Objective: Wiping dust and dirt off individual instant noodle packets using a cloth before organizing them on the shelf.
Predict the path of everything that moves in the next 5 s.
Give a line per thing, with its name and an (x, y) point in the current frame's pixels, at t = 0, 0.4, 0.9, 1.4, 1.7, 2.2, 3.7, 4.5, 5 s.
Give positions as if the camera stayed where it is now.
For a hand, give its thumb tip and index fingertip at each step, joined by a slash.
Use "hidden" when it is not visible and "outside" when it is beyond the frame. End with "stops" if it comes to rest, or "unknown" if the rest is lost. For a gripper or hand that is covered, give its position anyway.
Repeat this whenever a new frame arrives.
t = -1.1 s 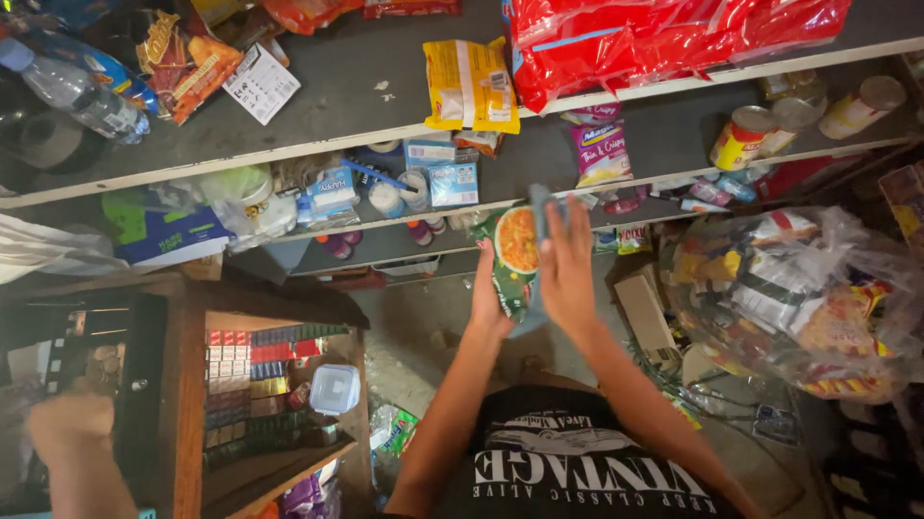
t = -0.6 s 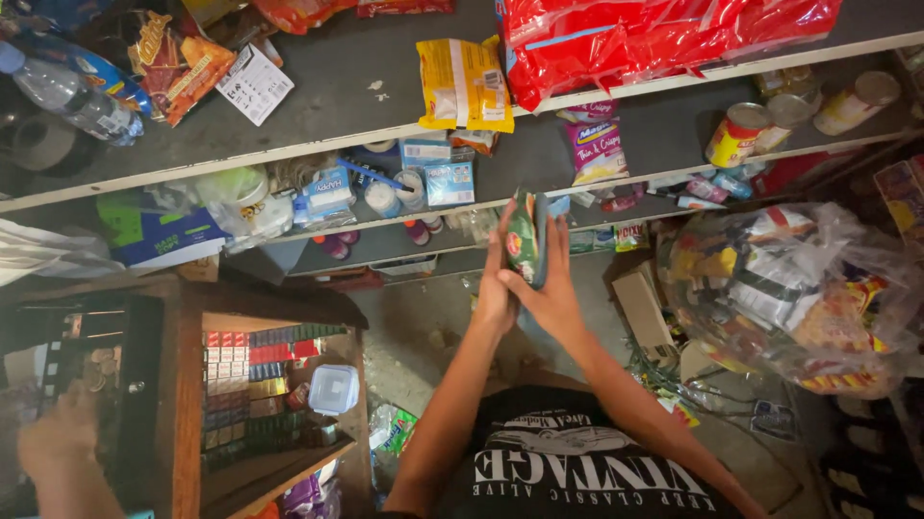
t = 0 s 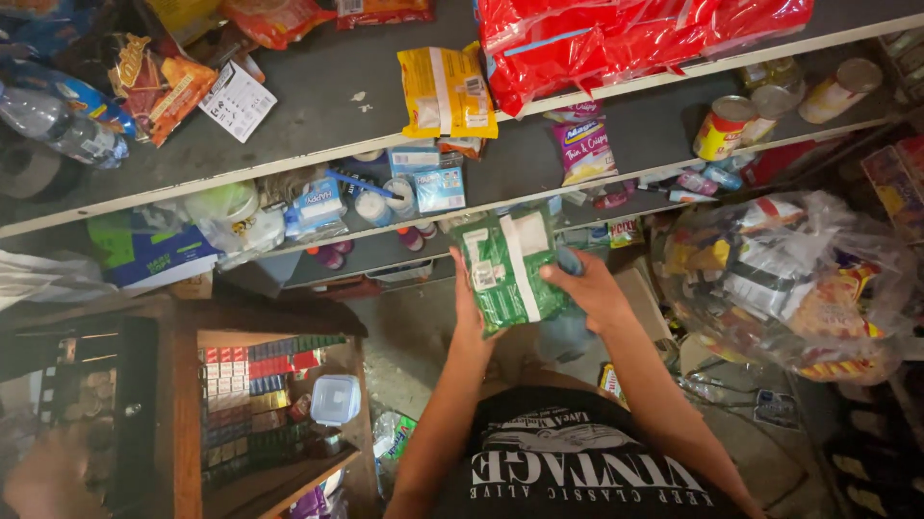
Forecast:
green instant noodle packet: (508, 271) (500, 270) (508, 277) (495, 272) (503, 280) (500, 277) (506, 260) (526, 261) (526, 254)
blue-gray cloth: (566, 310) (589, 253) (520, 216) (530, 250) (524, 229) (518, 258) (537, 272) (549, 267) (552, 253)
left hand: (451, 250)/(500, 234) (443, 244)/(502, 222) (477, 246)/(514, 241) (475, 249)/(501, 234) (484, 238)/(516, 230) (476, 232)/(505, 230) (482, 231)/(505, 204) (494, 237)/(522, 205) (473, 231)/(513, 200)
right hand: (546, 269)/(543, 258) (604, 227)/(590, 211) (514, 235)/(512, 191) (496, 293)/(476, 259) (520, 264)/(511, 225) (528, 266)/(521, 227) (546, 244)/(566, 222) (559, 241)/(569, 230) (512, 275)/(567, 217)

